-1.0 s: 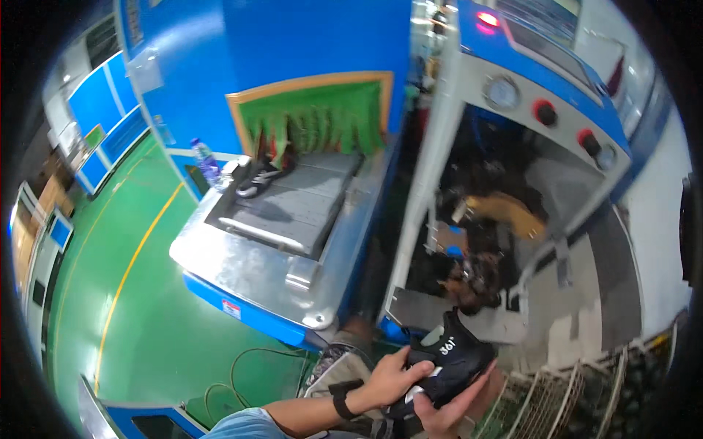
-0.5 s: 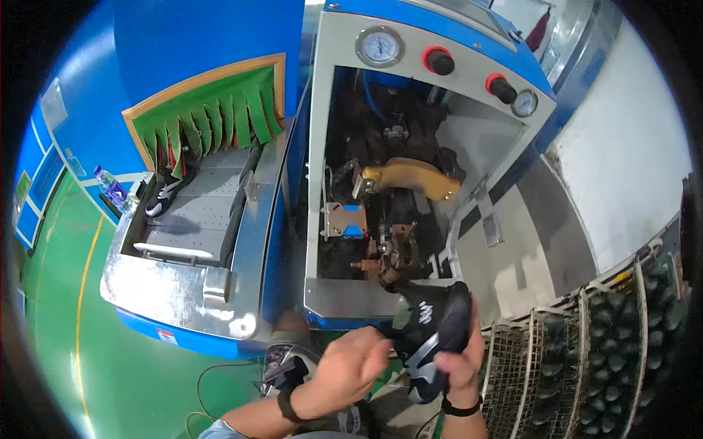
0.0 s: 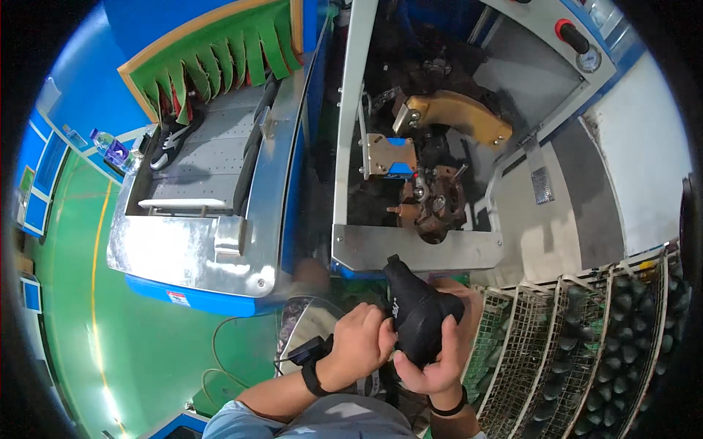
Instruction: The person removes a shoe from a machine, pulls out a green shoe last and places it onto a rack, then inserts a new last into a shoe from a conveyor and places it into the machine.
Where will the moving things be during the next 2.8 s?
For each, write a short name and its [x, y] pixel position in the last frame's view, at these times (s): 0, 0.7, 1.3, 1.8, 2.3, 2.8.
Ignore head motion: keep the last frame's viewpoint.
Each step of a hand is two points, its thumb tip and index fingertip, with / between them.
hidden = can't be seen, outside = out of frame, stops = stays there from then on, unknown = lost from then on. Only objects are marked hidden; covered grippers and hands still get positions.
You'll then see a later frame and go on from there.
black sneaker with white markings: [420, 315] [507, 252] [480, 173] [497, 162] [430, 354] [397, 368]
green shoe last: hidden hidden hidden hidden [483, 201] [517, 312]
left hand: [393, 324]/[381, 320] [406, 338]/[391, 346] [396, 331]/[392, 331] [410, 337]/[408, 332] [421, 319]/[432, 329] [389, 359]/[383, 344]
right hand: [406, 354]/[456, 306] [515, 271]/[542, 199] [469, 161]/[486, 106] [482, 180]/[515, 116] [461, 361]/[490, 304] [493, 358]/[528, 330]

